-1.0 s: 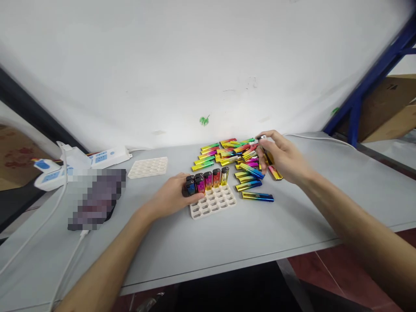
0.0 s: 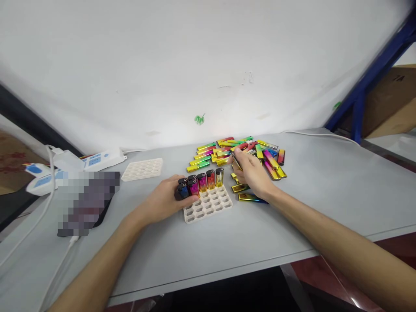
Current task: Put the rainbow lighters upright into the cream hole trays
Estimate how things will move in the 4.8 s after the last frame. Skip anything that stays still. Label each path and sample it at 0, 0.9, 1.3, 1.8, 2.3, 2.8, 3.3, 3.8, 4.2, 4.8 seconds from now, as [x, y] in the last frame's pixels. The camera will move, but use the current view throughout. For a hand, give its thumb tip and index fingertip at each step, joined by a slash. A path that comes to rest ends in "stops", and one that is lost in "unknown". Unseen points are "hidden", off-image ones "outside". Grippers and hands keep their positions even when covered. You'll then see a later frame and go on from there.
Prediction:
silver and gold lighter: hidden [238, 164] [237, 163] [217, 181] [205, 184] [205, 187] [202, 185] stops
blue and gold lighter: [251, 198] [251, 198] [251, 198] [251, 198] [251, 198] [251, 198] [251, 198] [245, 161] [241, 168] [235, 167]
left hand: [199, 196]/[192, 191] [199, 196]/[191, 191] [200, 196]/[192, 191] [201, 196]/[199, 185] [208, 195]/[200, 189] [208, 195]/[199, 189] [206, 194]/[200, 184] [205, 193]/[198, 188] stops

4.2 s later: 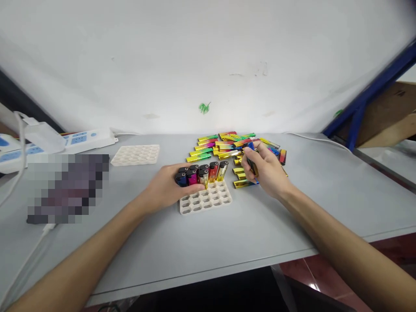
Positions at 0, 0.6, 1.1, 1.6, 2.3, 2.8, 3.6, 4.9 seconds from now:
blue and gold lighter: [251, 162] [245, 160] [252, 159] [255, 163] [252, 163] [221, 181] [218, 180] [214, 175]
left hand: [205, 186]/[197, 181] [205, 186]/[197, 180] [205, 186]/[195, 182] [203, 187]/[192, 184] [200, 194]/[196, 176] [179, 173]/[192, 161] [176, 174]/[182, 170] [204, 168]/[200, 164]
right hand: [244, 147]/[250, 154] [244, 148]/[243, 162] [251, 143]/[248, 166] [251, 147]/[254, 170] [251, 145]/[244, 165] [222, 180]/[225, 174] [218, 182]/[219, 178] [226, 157]/[230, 165]

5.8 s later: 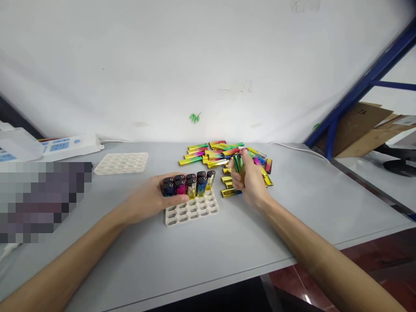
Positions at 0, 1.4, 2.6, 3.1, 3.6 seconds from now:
green and gold lighter: [239, 165] [220, 180] [212, 176] stops
left hand: [191, 198]/[189, 186] [180, 195]/[172, 186] [181, 194]/[171, 189] [179, 193]/[169, 188] [177, 192]/[168, 187]
right hand: [238, 150]/[235, 168] [220, 177]/[225, 176] [243, 161]/[240, 159] [245, 153]/[240, 151] [242, 179]/[248, 177]

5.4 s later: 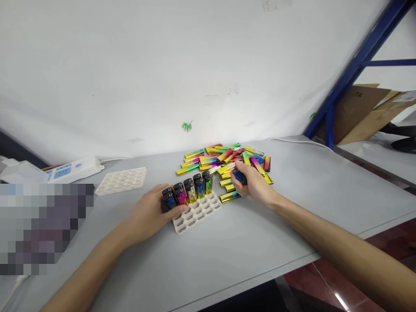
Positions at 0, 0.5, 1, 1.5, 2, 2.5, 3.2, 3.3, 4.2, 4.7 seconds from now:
blue and gold lighter: [239, 176] [239, 177] [235, 175] [181, 204] [173, 206] [167, 207] stops
blue and gold lighter: [230, 197] [230, 197] [230, 197] [231, 196] [232, 195] [233, 194] [239, 175] [242, 177] [245, 182] [251, 174]
left hand: [189, 203]/[179, 203] [185, 206]/[175, 204] [183, 208]/[176, 203] [169, 218]/[173, 213] [183, 215]/[179, 211] [179, 213]/[175, 205] stops
right hand: [234, 161]/[243, 185] [234, 162]/[242, 187] [232, 163]/[227, 183] [184, 206]/[190, 197] [179, 209]/[188, 209] [237, 195]/[242, 193] [241, 166]/[237, 172] [243, 162]/[239, 172] [236, 167]/[245, 172] [245, 162]/[253, 183]

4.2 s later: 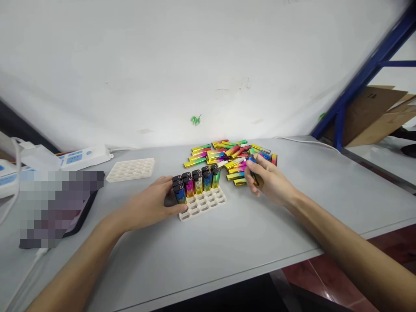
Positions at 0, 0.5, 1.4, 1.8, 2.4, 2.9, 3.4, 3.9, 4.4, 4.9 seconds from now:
blue and gold lighter: [254, 176] [259, 169] [236, 190] [195, 190] [191, 189] [189, 193] stops
red and gold lighter: hidden hidden hidden hidden hidden hidden [244, 150] [237, 157] [229, 166] [239, 164]
left hand: [188, 204]/[183, 195] [189, 203]/[184, 194] [190, 204]/[188, 190] [189, 205]/[189, 191] [196, 200]/[189, 189] [195, 200]/[186, 192] stops
right hand: [246, 160]/[253, 167] [254, 157]/[261, 177] [230, 185]/[234, 196] [196, 195]/[197, 186] [193, 195]/[206, 199] [249, 155]/[237, 145] [242, 152]/[240, 150] unknown

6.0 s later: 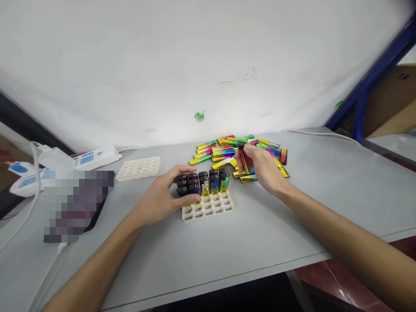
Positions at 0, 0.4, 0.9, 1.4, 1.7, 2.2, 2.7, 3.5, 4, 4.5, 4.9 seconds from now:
red and gold lighter: [245, 159] [230, 176] [209, 193] [206, 190] stops
green and gold lighter: hidden hidden hidden hidden hidden hidden [244, 143] [260, 144] [251, 162] stops
left hand: [201, 195]/[196, 173] [204, 195]/[199, 170] [210, 199]/[206, 174] [207, 195]/[195, 158] [204, 194]/[201, 167] [204, 191]/[210, 179] [202, 191]/[210, 180] [204, 193]/[179, 153] [206, 195]/[197, 169] stops
right hand: [241, 145]/[242, 164] [226, 174]/[232, 168] [205, 195]/[209, 188] [203, 192]/[217, 194] [201, 195]/[220, 199] [240, 151]/[237, 156] [244, 143]/[242, 143] [254, 140]/[255, 148] [247, 145]/[252, 171] [247, 148]/[255, 171] [246, 150]/[255, 173]

